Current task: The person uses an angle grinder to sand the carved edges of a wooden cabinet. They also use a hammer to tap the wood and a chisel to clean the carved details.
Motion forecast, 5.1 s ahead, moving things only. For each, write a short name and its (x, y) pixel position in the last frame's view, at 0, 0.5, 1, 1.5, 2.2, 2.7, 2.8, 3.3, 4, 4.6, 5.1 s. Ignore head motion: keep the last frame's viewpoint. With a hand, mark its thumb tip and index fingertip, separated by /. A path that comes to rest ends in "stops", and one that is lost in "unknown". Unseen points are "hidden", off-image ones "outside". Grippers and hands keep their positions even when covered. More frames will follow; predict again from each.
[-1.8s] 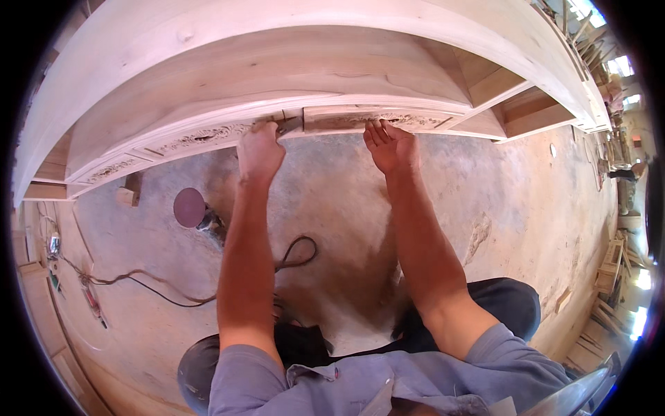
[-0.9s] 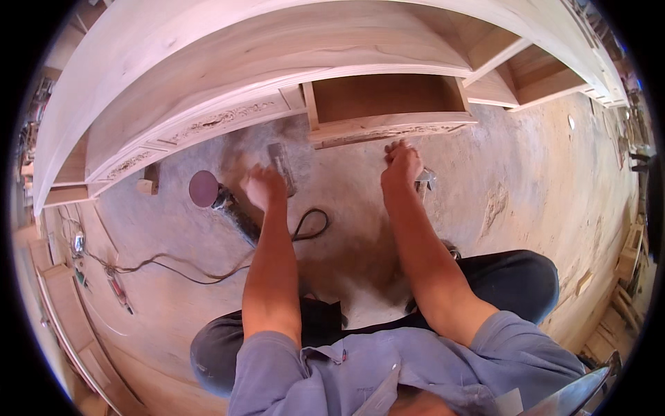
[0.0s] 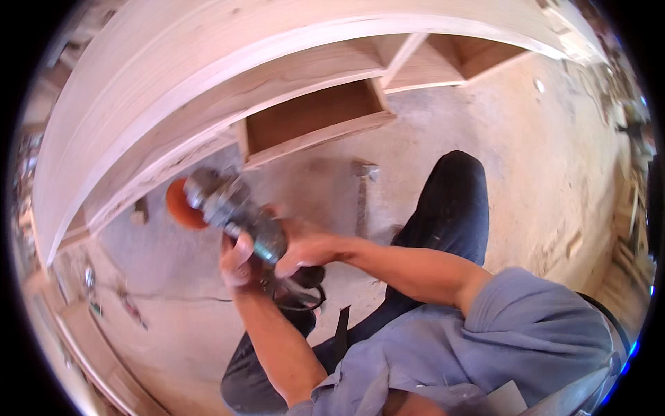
angle grinder with orange sanding disc: (237, 213) (293, 229) (276, 214) (318, 183) (291, 191) (301, 187) (297, 186) (275, 191) (269, 196) (378, 160) (295, 188)
left hand: (245, 241)/(257, 208) (265, 225)/(295, 210) (299, 206)/(302, 198) (340, 186)/(339, 186) (313, 190)/(317, 190) (321, 187)/(326, 189) (317, 189)/(322, 189) (303, 189)/(308, 192) (293, 191)/(300, 192) (394, 168)/(389, 172) (323, 181)/(323, 187)
right hand: (281, 275)/(259, 245) (321, 275)/(307, 236) (312, 260)/(298, 238) (335, 237)/(327, 225) (320, 240)/(313, 229) (326, 237)/(320, 229) (323, 236)/(318, 228) (310, 236)/(304, 226) (303, 239)/(298, 228) (380, 216)/(371, 207) (319, 229)/(313, 221)

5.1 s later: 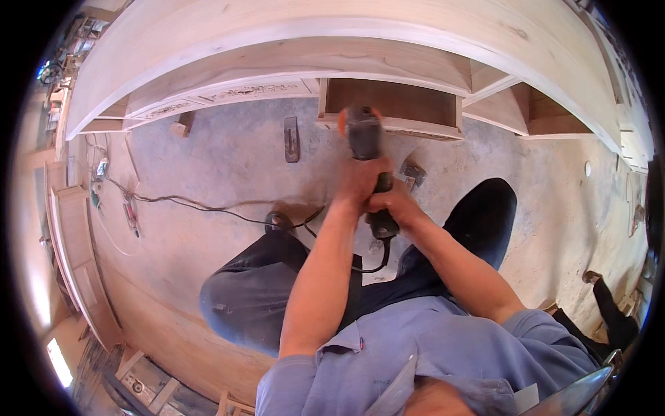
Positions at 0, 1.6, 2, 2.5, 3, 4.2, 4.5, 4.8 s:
angle grinder with orange sanding disc: (367, 154) (416, 161) (432, 161) (396, 156) (371, 154) (338, 164) (342, 167) (440, 179)
left hand: (384, 162)/(380, 168) (436, 177)/(430, 179) (447, 177)/(437, 177) (413, 166)/(410, 170) (385, 166)/(382, 166) (362, 176)/(359, 172) (360, 182)/(359, 175) (448, 199)/(440, 188)
right hand: (365, 202)/(360, 194) (409, 212)/(409, 201) (424, 209)/(418, 199) (390, 208)/(386, 198) (368, 205)/(365, 199) (347, 215)/(346, 193) (348, 215)/(350, 185) (414, 220)/(415, 202)

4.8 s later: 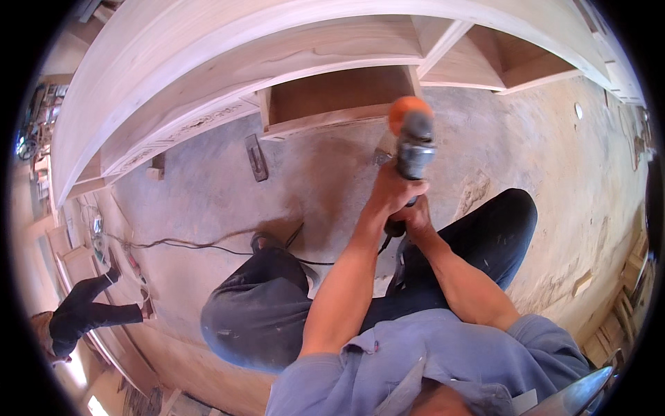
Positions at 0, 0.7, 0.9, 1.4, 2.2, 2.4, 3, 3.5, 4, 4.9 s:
angle grinder with orange sanding disc: (412, 161) (233, 190) (206, 198) (205, 207) (223, 205) (230, 202) (229, 204) (233, 202) (248, 196) (258, 169)
carved wooden drawer: (339, 105) (339, 105) (341, 108) (339, 76) (349, 94) (349, 84) (338, 71) (361, 76) (316, 112) (316, 112)
left hand: (426, 182)/(416, 172) (265, 201)/(258, 194) (231, 203)/(228, 197) (224, 210)/(222, 204) (240, 207)/(238, 202) (245, 203)/(245, 199) (243, 205)/(243, 201) (247, 205)/(248, 202) (248, 202)/(264, 192) (268, 180)/(273, 180)
right hand: (394, 214)/(392, 193) (341, 146)/(337, 133) (343, 136)/(339, 123) (353, 66)/(350, 59) (369, 103)/(370, 97) (369, 86)/(367, 82) (362, 61)/(364, 56) (379, 78)/(379, 70) (258, 233)/(264, 222) (253, 209)/(258, 196)

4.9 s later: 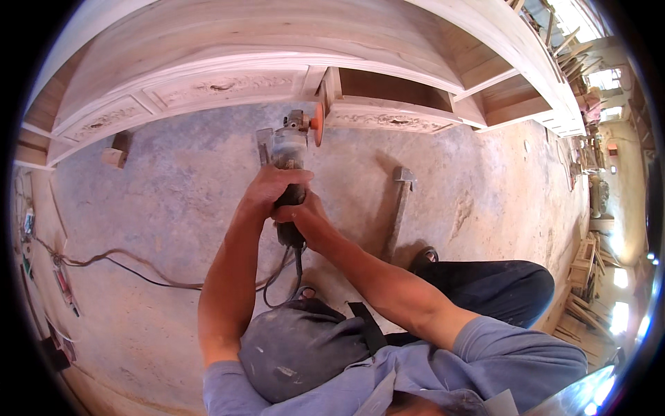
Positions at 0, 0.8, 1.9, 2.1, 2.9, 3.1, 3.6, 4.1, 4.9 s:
angle grinder with orange sanding disc: (291, 161) (296, 157) (293, 159) (291, 164) (288, 161) (294, 155) (274, 181) (262, 186) (263, 196)
carved wooden drawer: (393, 109) (393, 109) (393, 109) (393, 109) (393, 109) (393, 109) (393, 109) (386, 93) (375, 91)
left hand: (305, 176)/(304, 179) (312, 177)/(306, 184) (307, 180)/(302, 184) (306, 178)/(301, 182) (302, 174)/(298, 177) (306, 176)/(302, 179) (286, 178)/(291, 175) (270, 182)/(272, 181) (272, 192)/(272, 190)
right hand: (276, 212)/(280, 198) (279, 217)/(281, 203) (277, 216)/(278, 204) (275, 210)/(279, 198) (272, 206)/(275, 194) (272, 212)/(277, 197) (365, 152)/(358, 149) (399, 91)/(389, 86) (399, 85)/(391, 88)

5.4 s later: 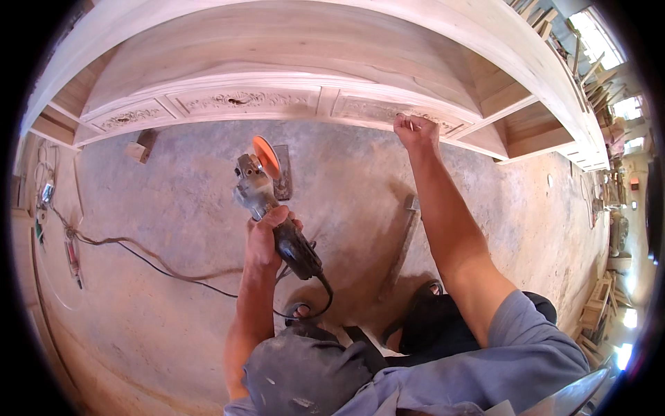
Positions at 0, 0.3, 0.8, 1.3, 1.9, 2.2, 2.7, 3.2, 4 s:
angle grinder with orange sanding disc: (270, 212) (268, 212) (270, 204) (272, 211) (405, 219) (474, 219) (464, 224) (457, 231) (457, 231)
long unfinished wooden cabinet: (328, 44) (328, 44) (328, 44) (328, 44) (328, 44) (328, 44) (328, 44) (348, 54) (318, 13)
left hand: (282, 210)/(285, 210) (278, 213)/(282, 215) (287, 207)/(284, 206) (249, 216)/(285, 209) (313, 201)/(315, 181) (314, 36)/outside outside outside outside
right hand: (412, 115)/(412, 113) (412, 116)/(412, 116) (310, 227)/(306, 214) (297, 270)/(289, 224) (379, 248)/(391, 234) (453, 231)/(480, 227) (435, 248)/(461, 237) (541, 73)/(542, 61) outside

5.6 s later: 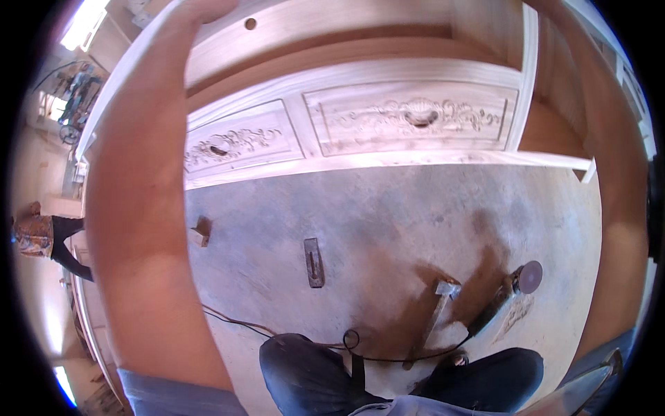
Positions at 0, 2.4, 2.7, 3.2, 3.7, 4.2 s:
angle grinder with orange sanding disc: (503, 297) (503, 297) (503, 297) (503, 297) (521, 290) (528, 325)
carved wooden drawer: (416, 118) (413, 176) (411, 172) (416, 208) (430, 216) (430, 216)
long unfinished wooden cabinet: (291, 57) (313, 101) stops
left hand: (229, 4)/outside (211, 95)/(211, 49) (213, 94)/(212, 46) (211, 90)/(206, 44) (431, 276)/(400, 246) (524, 342)/(525, 331)

